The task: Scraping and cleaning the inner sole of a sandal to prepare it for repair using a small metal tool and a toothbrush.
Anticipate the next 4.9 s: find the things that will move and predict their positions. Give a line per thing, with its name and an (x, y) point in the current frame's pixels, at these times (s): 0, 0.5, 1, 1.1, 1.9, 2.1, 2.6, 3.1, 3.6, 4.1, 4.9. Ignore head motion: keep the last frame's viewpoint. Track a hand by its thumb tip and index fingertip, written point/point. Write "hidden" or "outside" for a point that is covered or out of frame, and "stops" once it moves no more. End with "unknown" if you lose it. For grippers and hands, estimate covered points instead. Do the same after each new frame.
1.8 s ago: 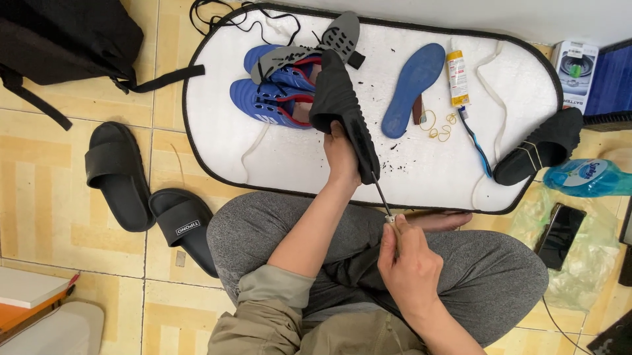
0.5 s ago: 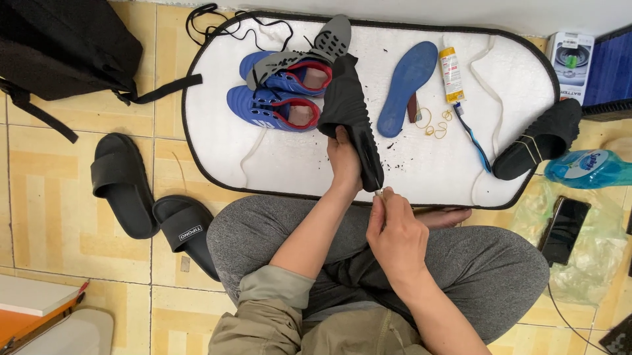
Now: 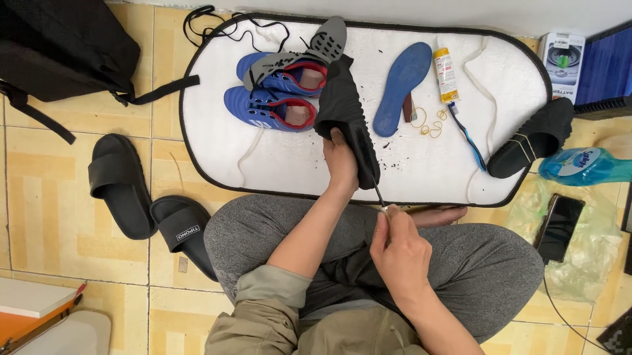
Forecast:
metal tool with wooden handle: (383, 207) (378, 191) (384, 210) (383, 208) (380, 204) (384, 207) (379, 197) (376, 180) (378, 202) (375, 182) (382, 195)
left hand: (333, 132)/(344, 126) (335, 126)/(336, 127) (332, 128)/(336, 128) (332, 131)/(344, 128) (330, 124)/(334, 125) stops
right hand: (384, 216)/(393, 208) (375, 194)/(382, 192) (382, 218)/(389, 217) (384, 218)/(392, 210) (379, 211)/(384, 212) (383, 213)/(388, 214) (378, 201)/(383, 201) (371, 183)/(377, 185) (375, 206)/(383, 206) (371, 185)/(376, 186) (380, 196)/(384, 197)

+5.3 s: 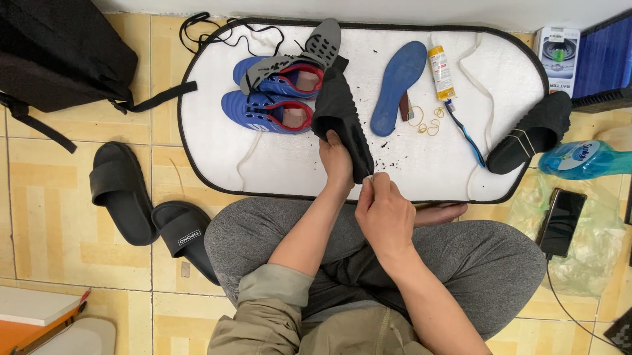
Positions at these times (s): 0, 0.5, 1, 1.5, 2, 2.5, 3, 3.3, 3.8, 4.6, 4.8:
black ridged slide sandal: (342, 120) (335, 123) (337, 120) (335, 121) (349, 118) (383, 107) (382, 115) (385, 115) (359, 97) (354, 97) (349, 101)
metal tool with wooden handle: (370, 177) (372, 202) (374, 201) (375, 208) (387, 154) (405, 146) (407, 148) (412, 148) (415, 156) (403, 158) (414, 155)
left hand: (329, 127)/(327, 131) (321, 128)/(328, 129) (321, 124)/(323, 125) (322, 125)/(328, 125) (343, 121)/(349, 128) (398, 160)/(369, 122) (384, 171)/(381, 132) (391, 170)/(384, 128) (379, 146)/(367, 117) (375, 140)/(359, 121) (370, 138)/(354, 123)
right hand: (366, 180)/(372, 187) (369, 208)/(376, 206) (371, 203)/(377, 204) (373, 214)/(381, 211) (365, 183)/(382, 155) (386, 174)/(395, 152) (397, 176)/(402, 145) (400, 177)/(406, 145) (422, 168)/(423, 151) (406, 165)/(411, 161) (418, 163)/(424, 161)

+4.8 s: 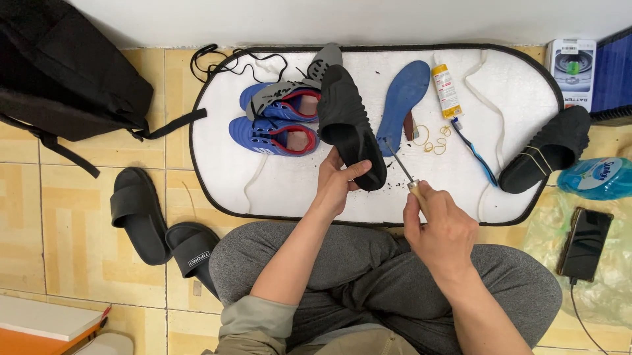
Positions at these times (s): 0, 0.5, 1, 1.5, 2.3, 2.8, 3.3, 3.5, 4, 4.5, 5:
black ridged slide sandal: (350, 126) (350, 127) (351, 137) (355, 146) (358, 147) (342, 145) (351, 135) (346, 134) (346, 136) (349, 142) (335, 132)
metal tool with wooden handle: (412, 183) (412, 186) (408, 189) (410, 180) (417, 184) (445, 159) (433, 172) (425, 173) (420, 161) (407, 166) (417, 154)
left hand: (370, 163)/(356, 147) (374, 164)/(353, 147) (363, 177)/(331, 149) (363, 186)/(329, 153) (365, 187)/(331, 154) (350, 183)/(327, 155) (353, 174)/(342, 154) (352, 172)/(340, 153) (354, 173)/(340, 154) (356, 175)/(345, 159) (346, 164)/(330, 149)
right hand: (415, 192)/(422, 189) (414, 193)/(419, 187) (416, 199)/(416, 190) (420, 187)/(415, 181) (421, 190)/(419, 184) (432, 161)/(433, 155) (422, 173)/(417, 169) (414, 179)/(414, 169) (423, 168)/(424, 159) (414, 174)/(412, 165) (419, 162)/(424, 155)

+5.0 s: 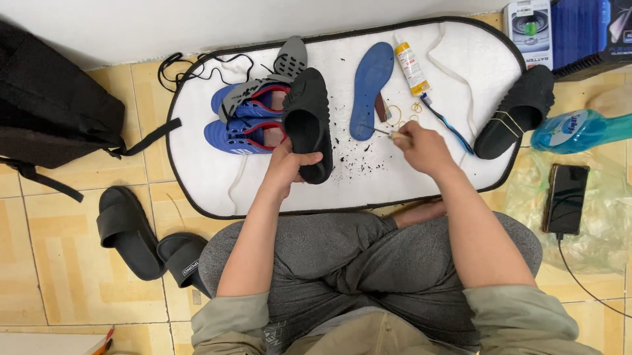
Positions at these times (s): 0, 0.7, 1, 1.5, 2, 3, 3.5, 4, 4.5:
black ridged slide sandal: (308, 124) (307, 111) (303, 112) (318, 119) (328, 127) (318, 129) (317, 130) (314, 128) (311, 118)
metal tool with wooden handle: (391, 135) (382, 146) stops
blue and white toothbrush: (447, 124) (440, 108) (369, 126) (372, 135) (369, 140) (375, 131) (379, 127) (373, 132) (366, 152)
left hand: (322, 154)/(307, 142) (320, 153)/(305, 129) (309, 156)/(305, 129) (314, 165)/(314, 137) (327, 169)/(311, 139) (325, 164)/(304, 141) (324, 164)/(303, 142) (321, 161)/(302, 141) (322, 156)/(293, 132)
right hand: (397, 143)/(402, 136) (452, 122)/(455, 117) (395, 140)/(391, 136) (397, 139)/(398, 134) (387, 134)/(393, 137) (391, 131)/(397, 129) (397, 125)/(403, 124) (389, 131)/(394, 130) (377, 155)/(381, 151)

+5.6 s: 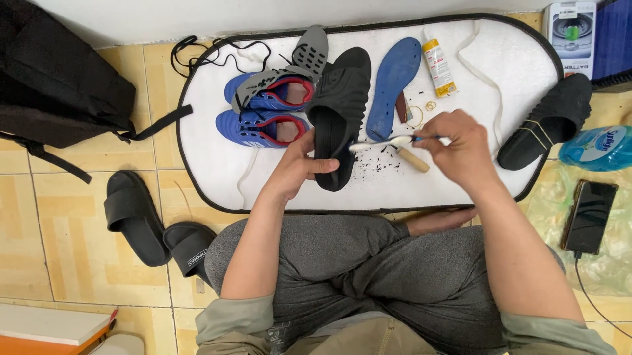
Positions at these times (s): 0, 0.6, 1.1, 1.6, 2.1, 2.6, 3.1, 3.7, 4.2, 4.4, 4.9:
black ridged slide sandal: (339, 117) (334, 112) (322, 112) (323, 116) (319, 116) (314, 107) (321, 111) (339, 120) (341, 129) (327, 122) (324, 109)
blue and white toothbrush: (398, 141) outside outside outside outside outside (602, 229) (392, 139) (400, 121) (422, 113) (419, 148)
black smartphone: (590, 217) (590, 217) (605, 212) outside outside outside outside hidden hidden hidden hidden
left hand: (340, 165)/(326, 131) (330, 162)/(330, 132) (322, 155)/(320, 134) (322, 155)/(322, 135) (319, 153)/(319, 137) (320, 149)/(317, 127) (332, 157)/(324, 130) (335, 169)/(337, 141) (330, 168)/(337, 149) (322, 158)/(328, 140) (328, 155)/(322, 130)
right hand: (412, 142)/(418, 137) outside/(624, 230) (576, 228)/(618, 238) outside (628, 308)/outside outside outside (424, 155)/(414, 142) (447, 118)/(430, 113) (456, 119)/(450, 112) (400, 163)/(410, 147)

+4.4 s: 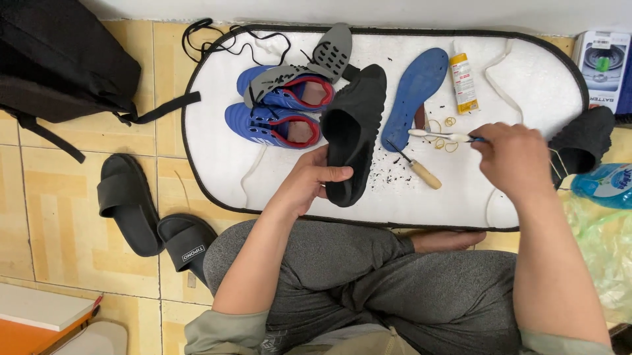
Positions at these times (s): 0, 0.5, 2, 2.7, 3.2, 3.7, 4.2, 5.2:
black ridged slide sandal: (354, 134) (352, 121) (321, 102) (323, 102) (339, 112) (331, 109) (339, 115) (333, 102)
metal tool with wooden handle: (414, 165) (414, 165) (377, 193) (379, 190) (385, 177) (379, 191) (384, 176) (389, 192)
blue and white toothbrush: (454, 137) (447, 172) stops
left hand: (347, 173)/(350, 152) (353, 170)/(345, 140) (351, 158)/(330, 123) (354, 152)/(330, 123) (362, 158)/(334, 129) (354, 152)/(326, 128) (359, 153)/(328, 131) (342, 156)/(323, 118)
right hand: (483, 143)/(478, 135) (415, 177)/(426, 162) (382, 206)/(391, 188) (379, 198)/(387, 188) (386, 189)/(397, 181) (384, 197)/(390, 186) (384, 187)/(392, 179) (390, 205)/(399, 185)

